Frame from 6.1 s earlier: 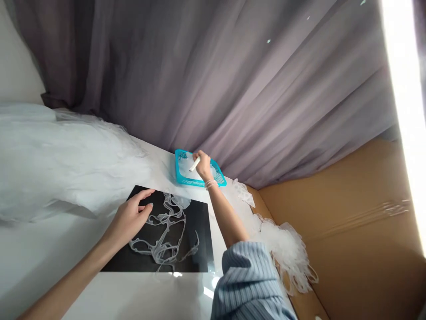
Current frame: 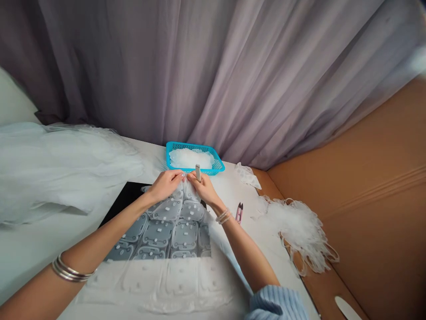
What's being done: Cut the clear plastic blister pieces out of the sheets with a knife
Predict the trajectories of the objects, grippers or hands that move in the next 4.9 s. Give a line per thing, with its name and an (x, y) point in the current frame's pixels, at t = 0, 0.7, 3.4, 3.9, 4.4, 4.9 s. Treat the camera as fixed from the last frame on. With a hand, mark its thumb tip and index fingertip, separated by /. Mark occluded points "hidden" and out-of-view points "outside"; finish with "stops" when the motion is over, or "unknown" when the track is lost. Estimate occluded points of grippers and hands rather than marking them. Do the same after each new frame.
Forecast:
white-handled craft knife: (198, 173) (189, 174) (213, 178) (188, 155) (202, 167) (196, 176)
clear plastic blister sheet: (163, 244) (164, 245) (171, 229) (170, 232) (164, 231) (162, 224)
left hand: (188, 179)/(187, 174) (184, 185)/(181, 178) (186, 178)/(175, 184) unknown
right hand: (188, 174)/(190, 184) (187, 178)/(184, 181) (208, 194)/(204, 203) (183, 173)/(184, 182) (204, 182)/(203, 185) (198, 186)/(193, 184)

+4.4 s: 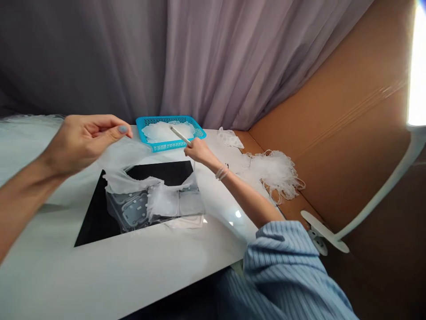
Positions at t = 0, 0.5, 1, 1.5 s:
white-handled craft knife: (181, 136) (177, 147) (189, 190) (182, 170)
clear plastic blister sheet: (154, 201) (153, 197) (126, 209) (139, 209)
left hand: (134, 133)/(136, 139) (119, 138)/(116, 142) unknown
right hand: (186, 151)/(185, 154) (181, 156)/(176, 156) (180, 203)/(189, 196) (186, 182)/(190, 182)

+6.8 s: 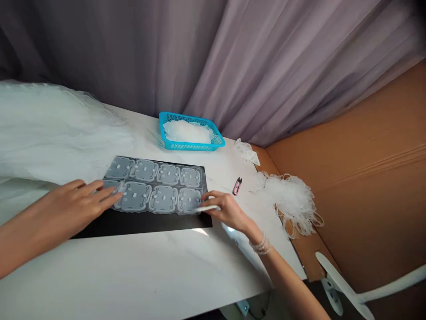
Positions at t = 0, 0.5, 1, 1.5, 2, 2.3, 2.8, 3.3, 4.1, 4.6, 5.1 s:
white-handled craft knife: (208, 208) (214, 225) (208, 242) (266, 187) (228, 179) (208, 181) (203, 166) (226, 174) (208, 190) (202, 215) (184, 228)
clear plastic blister sheet: (153, 186) (147, 187) (150, 185) (150, 185) (147, 191) (147, 189) (142, 189) (139, 193) (134, 203) stops
clear plastic blister piece: (189, 201) (190, 203) (191, 203) (191, 203) (191, 203) (192, 204) (192, 188) stops
right hand: (206, 206)/(200, 206) (212, 217)/(213, 210) (217, 216)/(211, 219) (255, 192)/(239, 197) (224, 188)/(219, 197) (207, 189)/(209, 193) (205, 171)/(207, 174) (218, 168)/(208, 174) (188, 189)/(184, 194) (187, 198)/(183, 201) (185, 202)/(179, 193)

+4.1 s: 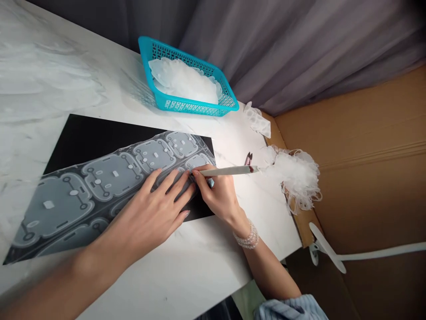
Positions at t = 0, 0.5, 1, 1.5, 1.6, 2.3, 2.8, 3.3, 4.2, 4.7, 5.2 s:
white-handled craft knife: (223, 172) (215, 203) (192, 218) (280, 155) (286, 160) (246, 159) (244, 164) (250, 165) (282, 81) (264, 111) (210, 226)
clear plastic blister piece: (199, 164) (199, 164) (199, 164) (243, 152) (253, 151) (200, 184) (195, 192) (196, 191) (215, 85) hidden hidden
left hand: (188, 207)/(193, 183) (188, 208)/(192, 186) (184, 207)/(190, 186) (183, 208)/(195, 185) (181, 208)/(195, 185) (191, 189)/(199, 178) (178, 196)/(191, 188) (184, 193)/(195, 183) (152, 159)/(157, 156) (133, 204)/(156, 191) (150, 234)/(166, 205)
right hand: (196, 170)/(189, 176) (195, 183)/(188, 184) (192, 186)/(181, 174) (261, 145)/(257, 145) (275, 146)/(270, 145) (236, 155)/(229, 148) (228, 161)/(217, 156) (232, 164)/(220, 157) (244, 66)/(238, 64) (227, 103)/(221, 102) (169, 203)/(166, 207)

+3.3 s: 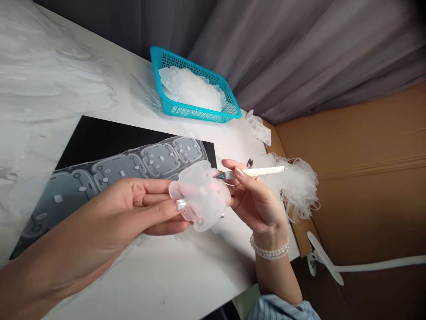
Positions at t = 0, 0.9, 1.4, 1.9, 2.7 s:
white-handled craft knife: (252, 172) (283, 95) (266, 122) (211, 230) (203, 239)
clear plastic blister piece: (200, 195) (220, 95) hidden hidden hidden
left hand: (189, 197)/(198, 187) (157, 162)/(161, 159) (135, 205)/(157, 193) (150, 236)/(167, 207) (151, 244)/(166, 211)
right hand: (234, 170)/(223, 163) (248, 80)/(243, 77) (231, 112)/(225, 111) (171, 206)/(168, 209) (167, 205)/(164, 207)

